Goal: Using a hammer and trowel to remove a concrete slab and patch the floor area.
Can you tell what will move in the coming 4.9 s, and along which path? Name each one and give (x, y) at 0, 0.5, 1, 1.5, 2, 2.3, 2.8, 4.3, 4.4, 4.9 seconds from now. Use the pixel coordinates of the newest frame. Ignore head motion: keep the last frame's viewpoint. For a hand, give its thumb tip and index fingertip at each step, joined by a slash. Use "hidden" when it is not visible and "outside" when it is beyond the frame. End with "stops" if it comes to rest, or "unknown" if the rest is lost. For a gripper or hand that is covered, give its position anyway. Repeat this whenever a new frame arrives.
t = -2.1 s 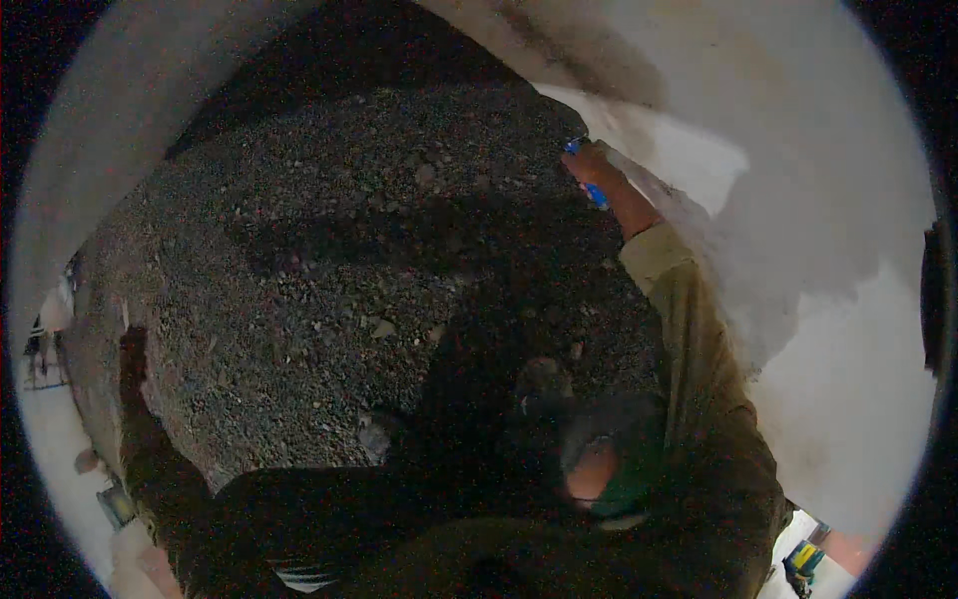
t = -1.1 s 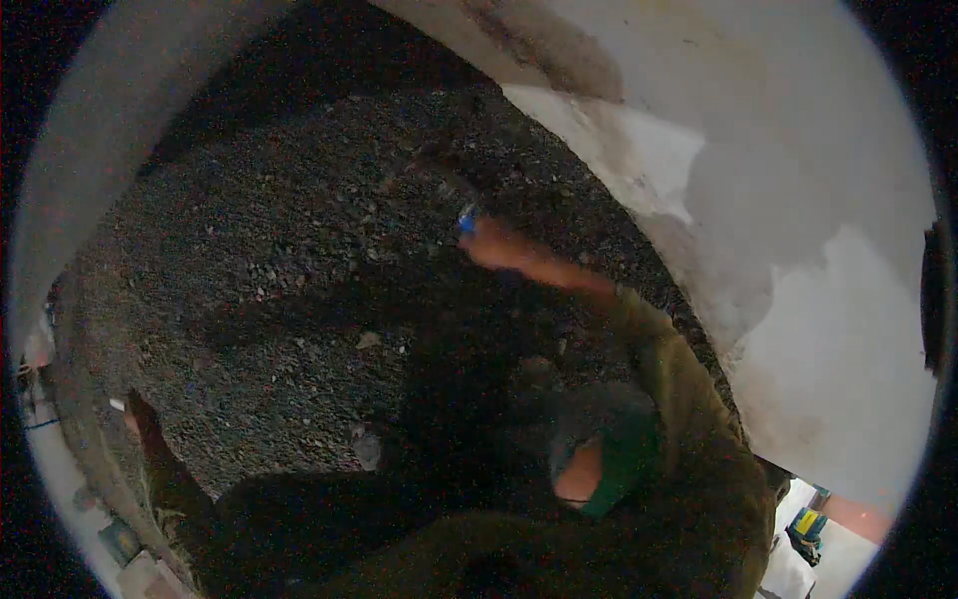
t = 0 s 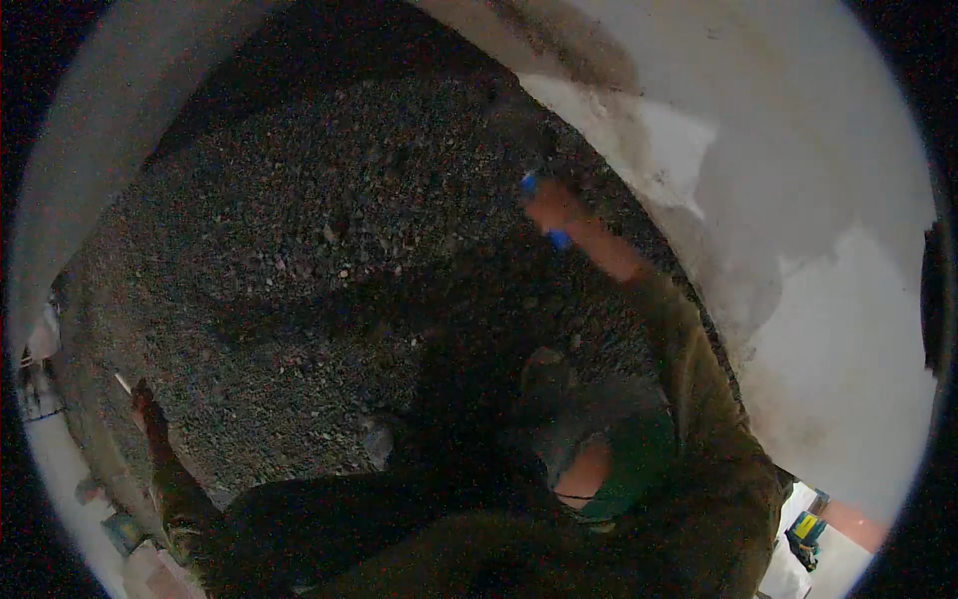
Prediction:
blue-handled trowel: (528, 180) (559, 147) (528, 247) (584, 193) (570, 149) (493, 235) (514, 160) (480, 263) (510, 209) (505, 121)
white cigarette: (123, 383) (105, 348) (99, 325) (116, 349) (93, 307) (102, 317) (93, 294) (111, 277) (112, 281) (98, 332)
left hand: (143, 387)/(142, 377) (124, 360)/(125, 351) (114, 332)/(118, 326) (135, 359)/(137, 354) (111, 325)/(110, 313) (116, 325)/(119, 324) (106, 310)/(110, 302) (129, 298)/(130, 286) (130, 305)/(131, 294) (119, 351)/(119, 342)
right hand: (522, 201)/(536, 200) (557, 171)/(567, 158) (530, 274)/(528, 263) (583, 216)/(590, 212) (553, 163)/(563, 174) (486, 272)/(497, 255) (502, 177)/(520, 192) (480, 293)/(492, 283) (508, 246)/(520, 233) (505, 146)/(511, 132)

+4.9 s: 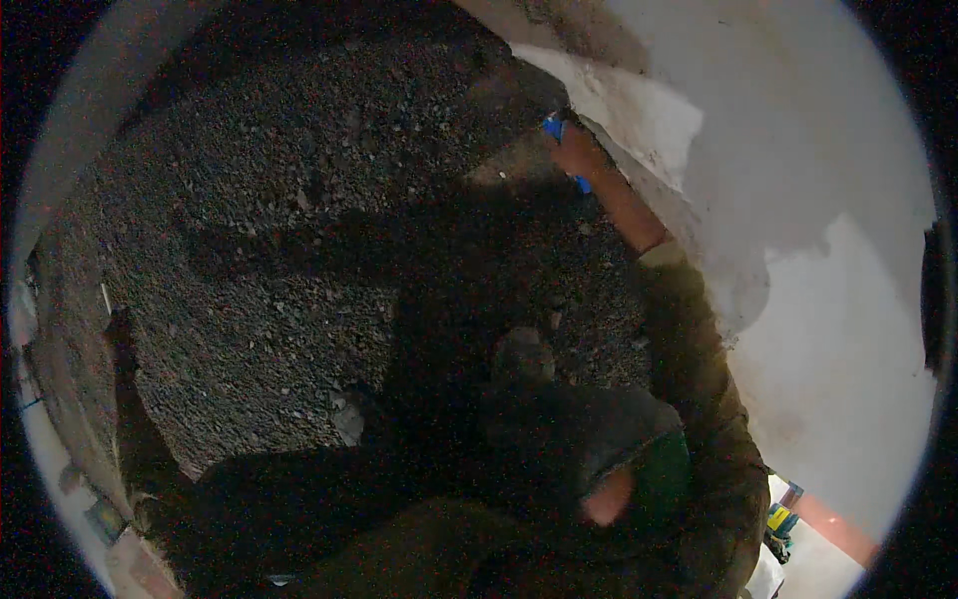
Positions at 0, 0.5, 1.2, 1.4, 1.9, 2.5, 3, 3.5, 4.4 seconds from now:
blue-handled trowel: (552, 124) (531, 155) (416, 145) (496, 227) (635, 347) (657, 298) (667, 247) (632, 337) (674, 254)
white cigarette: (106, 298) (119, 282) (152, 92) (289, 14) (388, 8) (173, 147) (84, 285) (147, 388) (135, 385)
left hand: (127, 317)/(128, 308) (138, 299)/(134, 288) (172, 129)/(178, 130) (288, 47)/(302, 35) (372, 55)/(381, 46) (106, 223)/(111, 211) (126, 331)/(128, 315) (164, 386)/(166, 374) (172, 395)/(168, 379)
right hand: (550, 150)/(556, 136) (520, 169)/(537, 173) (405, 185)/(432, 192) (475, 257)/(494, 247) (619, 358)/(637, 342) (652, 315)/(659, 300) (658, 263)/(667, 255) (634, 362)/(638, 339) (663, 267)/(671, 278)

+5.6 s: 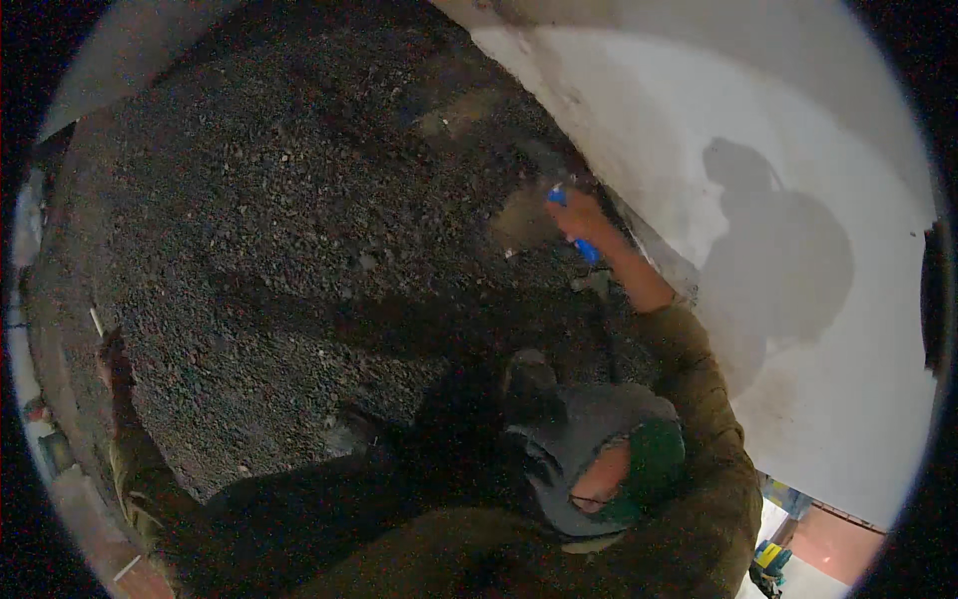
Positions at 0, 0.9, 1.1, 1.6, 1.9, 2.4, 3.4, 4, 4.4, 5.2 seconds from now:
blue-handled trowel: (557, 192) (585, 206) (499, 246) (569, 197) (464, 297) (507, 303) (620, 200) (550, 140) (572, 149) (576, 174)
white cigarette: (96, 320) (110, 274) (106, 266) (87, 292) (109, 272) (109, 336) (109, 318) (113, 336) (115, 416) (110, 415)
left hand: (116, 341)/(118, 331) (123, 293)/(121, 280) (121, 281)/(121, 274) (107, 296)/(106, 285) (121, 296)/(117, 281) (124, 342)/(130, 335) (125, 328)/(127, 321) (143, 342)/(143, 333) (129, 397)/(127, 392) (123, 401)/(120, 386)
right hand: (556, 204)/(559, 194) (563, 218)/(571, 226) (480, 262)/(497, 270) (535, 226)/(542, 212) (459, 311)/(474, 295) (501, 311)/(515, 321) (610, 216)/(617, 200) (555, 157)/(558, 154) (551, 167)/(551, 152) (567, 181)/(579, 177)

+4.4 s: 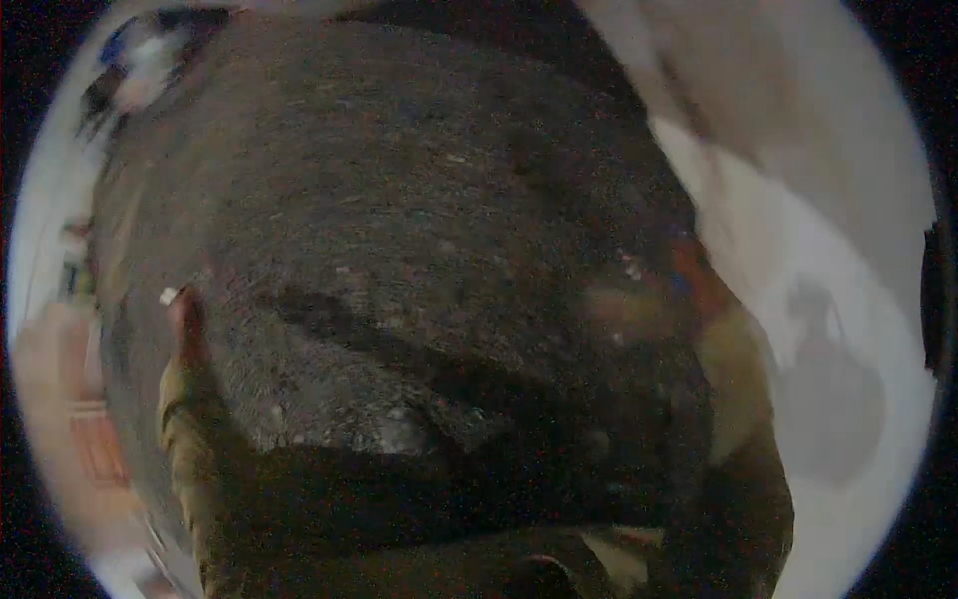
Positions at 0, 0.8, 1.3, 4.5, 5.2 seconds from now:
blue-handled trowel: (677, 247) (675, 270) (629, 235) (704, 295) (614, 420)
white cigarette: (169, 297) (164, 292) (181, 258) hidden hidden
dark-handled hammer: (662, 410) (662, 410) (662, 410) (662, 410) (611, 491)
left hand: (192, 290)/(192, 284) (184, 289)/(188, 277) (196, 270)/(189, 256) unknown
right hand: (655, 258)/(658, 245) (665, 273)/(676, 274) (624, 250)/(628, 255) (707, 327)/(710, 318) (622, 448)/(632, 436)

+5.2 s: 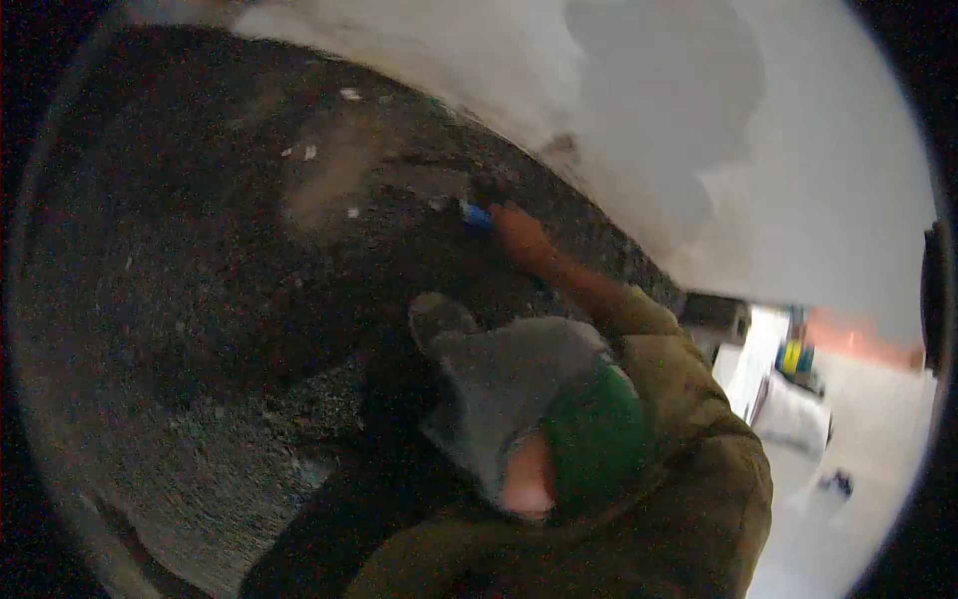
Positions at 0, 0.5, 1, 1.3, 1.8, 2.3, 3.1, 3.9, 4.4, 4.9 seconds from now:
blue-handled trowel: (467, 210) (633, 300) (445, 110) (384, 91) (343, 146) (288, 99) (297, 122) (283, 203) (314, 102) (339, 84)
white cigarette: hidden (110, 532) (64, 475) (117, 549) (90, 515) (145, 596) (115, 562) (74, 498) hidden (89, 483)
dark-handled hammer: (530, 270) (570, 256) (606, 243) stops
left hand: (101, 478)/(94, 469) (126, 536)/(118, 526) (88, 494)/(79, 483) (125, 539)/(118, 530) (111, 517)/(101, 506) (152, 581)/(143, 575) (120, 541)/(111, 536) (84, 494)/(76, 483) (91, 519)/(84, 508) (100, 506)/(94, 493)
right hand: (502, 226)/(500, 206) (616, 322)/(619, 295) (436, 133)/(448, 103) (372, 107)/(381, 123) (340, 172)/(357, 166) (278, 115)/(294, 122) (297, 138)/(306, 147) (287, 223)/(300, 220) (321, 118)/(326, 131) (332, 100)/(341, 112)

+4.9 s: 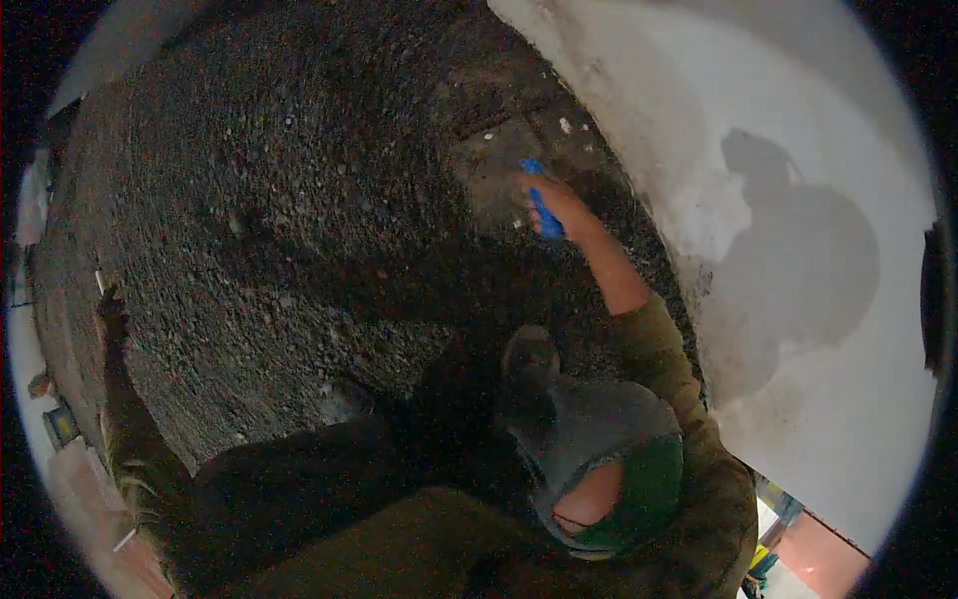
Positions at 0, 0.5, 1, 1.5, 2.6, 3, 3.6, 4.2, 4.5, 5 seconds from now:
blue-handled trowel: (530, 166) (515, 210) (607, 243) (585, 259) (469, 351) (451, 371) (404, 423) (507, 233) (428, 246) (516, 260)
white cigarette: (100, 282) (83, 313) (82, 320) (73, 285) (56, 358) (117, 190) (208, 91) (62, 275) (60, 291) (56, 290)
left hand: (97, 306)/(98, 292) (98, 330)/(98, 314) (103, 338)/(97, 319) (88, 304)/(85, 288) (110, 343)/(102, 315) (103, 261)/(100, 239) (229, 124)/(225, 102) (83, 301)/(77, 288) (79, 300)/(71, 291) (86, 279)/(80, 269)
right hand: (519, 176)/(518, 187) (514, 223)/(520, 231) (593, 262)/(609, 254) (577, 282)/(588, 277) (514, 329)/(499, 317) (511, 350)/(500, 332) (408, 449)/(426, 424) (485, 241)/(505, 248) (413, 265)/(434, 276) (510, 281)/(530, 293)

